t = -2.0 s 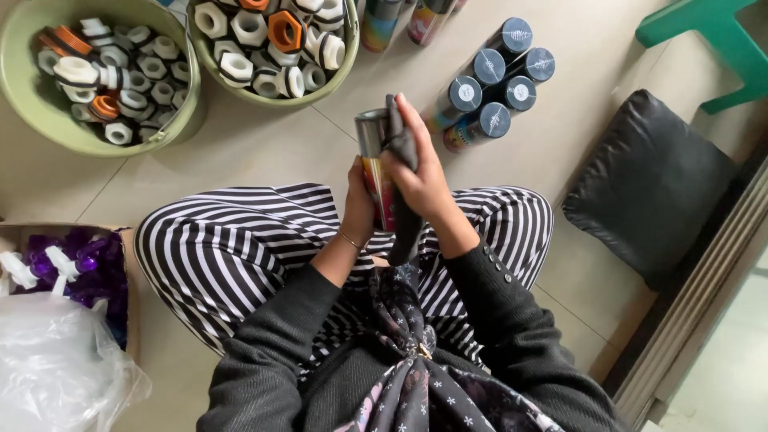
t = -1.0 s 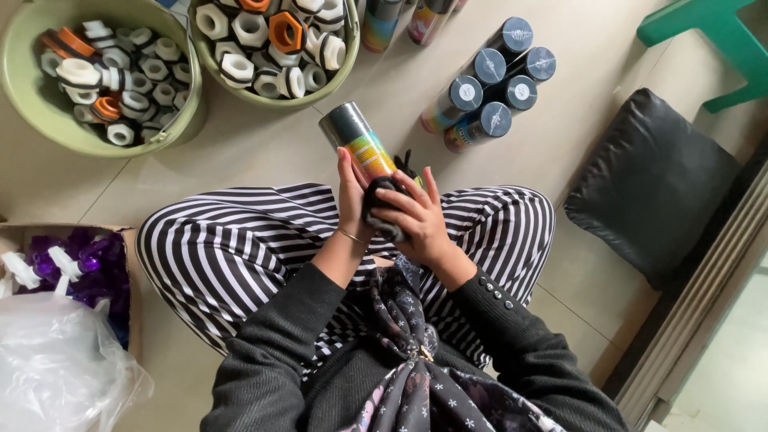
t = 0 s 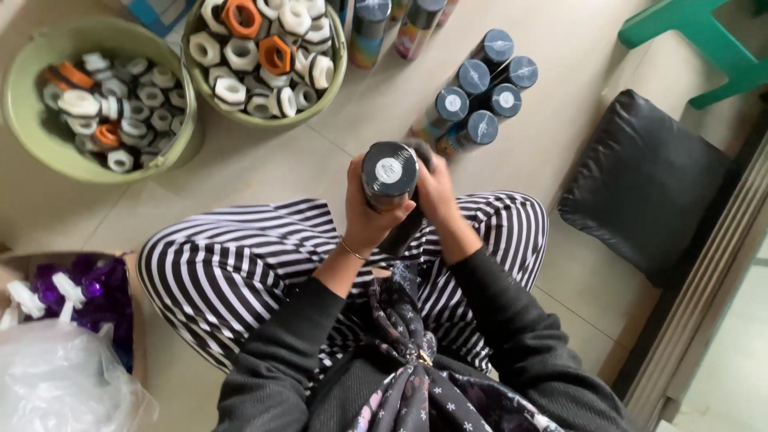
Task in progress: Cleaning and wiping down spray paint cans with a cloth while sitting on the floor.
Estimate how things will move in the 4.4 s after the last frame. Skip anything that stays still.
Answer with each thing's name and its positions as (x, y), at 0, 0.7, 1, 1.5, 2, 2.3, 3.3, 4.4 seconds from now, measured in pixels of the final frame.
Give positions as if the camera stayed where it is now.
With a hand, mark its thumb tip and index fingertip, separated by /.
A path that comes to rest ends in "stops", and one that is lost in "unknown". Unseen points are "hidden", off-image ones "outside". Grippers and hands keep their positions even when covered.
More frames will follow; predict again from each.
dark cleaning cloth: (414, 198) (465, 171) (532, 130) (578, 93) (569, 88) (565, 86) (502, 143) (415, 167)
spray paint can with rainbow label: (389, 178) (461, 135) (616, 32) outside outside outside (539, 42) (539, 42)
spray paint can with rainbow label: (370, 30) (370, 30) (370, 30) (370, 30) (370, 30) (370, 30) (388, 142) (387, 177)
left hand: (421, 204)/(380, 158) (466, 167)/(457, 153) (545, 112)/(507, 46) (566, 78)/(563, 7) (559, 72)/(561, 3) (551, 73)/(546, 2) (402, 163)/(387, 101) (402, 195)/(379, 154)
right hand: (408, 154)/(395, 154) (473, 133)/(455, 148) (539, 85)/(538, 110) (573, 75)/(581, 75) (564, 72)/(570, 68) (562, 74)/(567, 75) (474, 141)/(497, 128) (408, 159)/(414, 134)

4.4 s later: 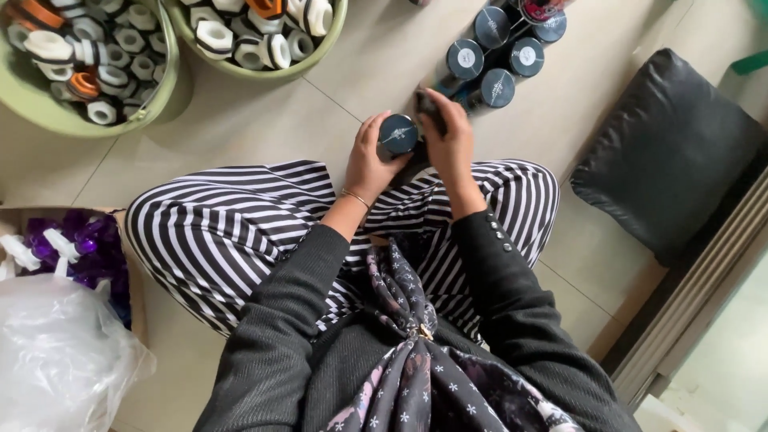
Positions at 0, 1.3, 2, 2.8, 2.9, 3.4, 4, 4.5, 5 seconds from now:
dark cleaning cloth: (426, 126) (419, 150) (411, 188) (443, 164) (457, 150) (446, 109) (415, 149) (438, 187) (420, 201)
spray paint can with rainbow label: (396, 138) (384, 130) (385, 125) (414, 131) (428, 132) (420, 133) (382, 104) (376, 114) (378, 101)
left hand: (411, 158)/(387, 110) (384, 140)/(356, 115) (382, 136)/(358, 94) (389, 130)/(400, 122) (394, 132)/(415, 118) (428, 144)/(416, 123) (383, 109)/(378, 97) (351, 101)/(382, 105) (360, 92)/(389, 94)
right hand: (419, 117)/(427, 88) (404, 163)/(407, 137) (420, 134)/(402, 142) (430, 70)/(422, 71) (442, 61)/(424, 66) (441, 56)/(434, 70) (391, 167)/(409, 126) (426, 197)/(452, 161) (426, 190)/(412, 175)

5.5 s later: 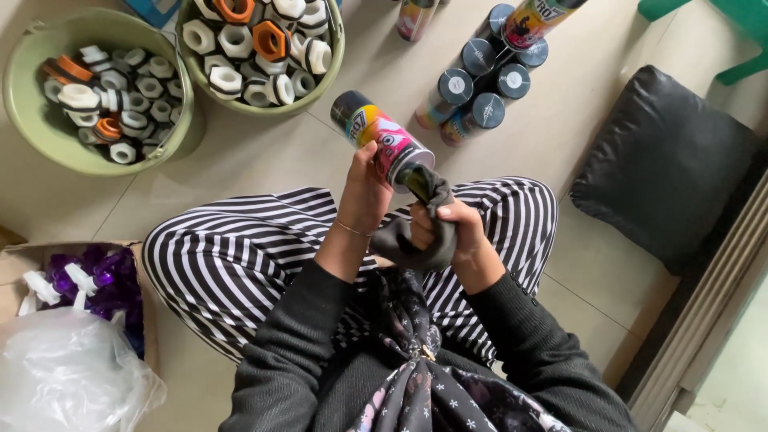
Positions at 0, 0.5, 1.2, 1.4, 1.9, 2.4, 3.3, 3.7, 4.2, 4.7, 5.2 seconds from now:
dark cleaning cloth: (426, 222) (428, 238) (449, 225) (420, 159) (399, 145) (417, 175) (408, 144) (380, 171) (423, 188) (477, 190) (528, 149)
spray paint can with rainbow label: (382, 139) (386, 143) (365, 149) (378, 159) (385, 181) (395, 158) (400, 197) (365, 139) (401, 124) (472, 91) (564, 37)
left hand: (370, 133)/(380, 127) (364, 131)/(386, 120) (348, 144)/(366, 126) (359, 147)/(356, 127) (357, 168)/(370, 144) (379, 155)/(374, 139) (371, 172)/(399, 159) (347, 143)/(359, 124) (357, 93)/(407, 101) (426, 77)/(460, 65) (570, 80)/(545, 30)
right hand: (442, 210)/(427, 202) (452, 224)/(444, 232) (453, 208)/(454, 172) (395, 203)/(427, 127) (410, 143)/(392, 116) (421, 157)/(421, 130) (401, 161)/(393, 132) (368, 197)/(371, 149) (412, 193)/(415, 173) (521, 136)/(488, 122) (551, 117)/(536, 130)

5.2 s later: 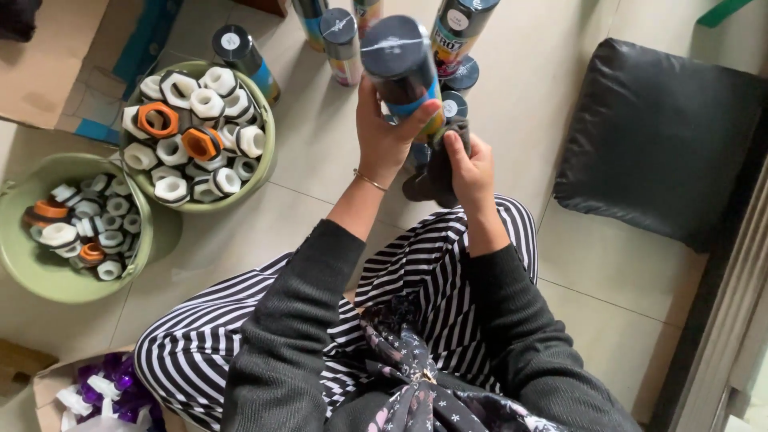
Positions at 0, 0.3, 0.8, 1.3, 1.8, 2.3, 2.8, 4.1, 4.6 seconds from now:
dark cleaning cloth: (439, 170) (457, 143) (449, 140) (377, 180) (342, 188) (342, 191) (320, 203) (315, 228) (374, 256)
spray paint can with rainbow label: (404, 78) (429, 67) (441, 69) (397, 82) stops
spray paint can with rainbow label and white cap stickers: (246, 61) (246, 61) (246, 61) (246, 61) (233, 48) (318, 180) (329, 211) (312, 210) (320, 229)
left hand: (437, 108)/(398, 66) (457, 103)/(408, 54) (466, 105)/(417, 51) (311, 75)/(282, 34) (243, 53)/(221, 39) (335, 190)/(301, 141) (343, 226)/(296, 182) (329, 225)/(269, 193) (269, 212)/(264, 180)
right hand: (448, 136)/(443, 148) (467, 115)/(463, 118) (453, 119)/(454, 108) (367, 184)/(381, 160) (334, 196)/(339, 174) (334, 199)/(343, 173) (317, 203)/(312, 181) (316, 260)/(305, 210) (349, 204)/(332, 219)

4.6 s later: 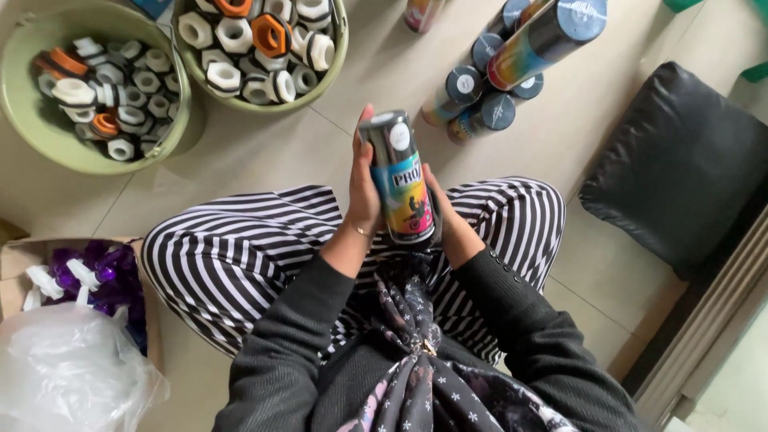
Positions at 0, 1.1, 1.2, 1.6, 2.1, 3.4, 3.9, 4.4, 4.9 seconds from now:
dark cleaning cloth: (432, 222) (418, 153) (396, 151) (432, 192) (426, 164) (429, 186) (436, 154) (425, 176) (427, 190)
spray paint can with rainbow label and white cap stickers: (400, 178) (398, 146) (400, 140) (412, 153) (397, 143) (403, 164) (400, 152) (385, 146) (377, 130)
left hand: (362, 144)/(361, 111) (390, 171)/(391, 146) (389, 174)/(388, 145) (390, 170)/(398, 149) (384, 163)/(384, 134) (377, 125)/(405, 135) (414, 158)/(391, 131) (374, 140)/(384, 127) (342, 122)/(384, 125)
right hand: (425, 163)/(395, 174) (406, 155)/(420, 101) (387, 174)/(391, 123) (456, 131)/(426, 134) (407, 171)/(427, 118) (436, 161)/(424, 149) (428, 150)/(425, 140) (429, 160)/(417, 142) (405, 202)/(409, 171)

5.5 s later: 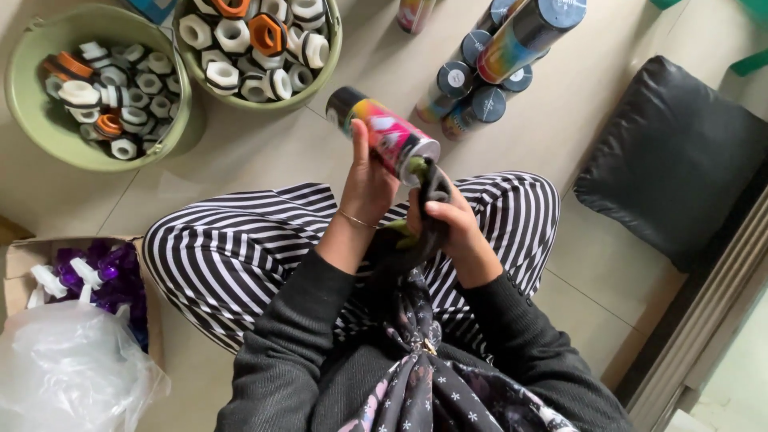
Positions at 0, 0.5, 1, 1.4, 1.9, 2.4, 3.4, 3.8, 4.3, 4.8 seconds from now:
dark cleaning cloth: (422, 216) (421, 229) (423, 227) (451, 220) (377, 153) (424, 196) (423, 144) (396, 152) (426, 207) (433, 174)
spray paint can with rainbow label and white cap stickers: (383, 134) (384, 131) (390, 127) (358, 128) (384, 134) (399, 161) (382, 150) (384, 171) (403, 140) (396, 128)
left hand: (353, 116)/(387, 117) (352, 131)/(388, 128) (362, 126)/(403, 123) (336, 128)/(372, 117) (369, 149)/(367, 123) (372, 150)/(384, 129) (371, 158)/(385, 140) (367, 161)/(376, 138) (409, 151)/(387, 111) (424, 154)/(375, 117)
right hand: (432, 205)/(416, 164) (437, 217)/(423, 212) (445, 212)/(428, 216) (475, 184)/(457, 186) (375, 169)/(371, 124) (442, 145)/(410, 156) (410, 169)/(443, 81) (398, 152)/(402, 101) (452, 154)/(429, 150) (441, 175)/(450, 157)

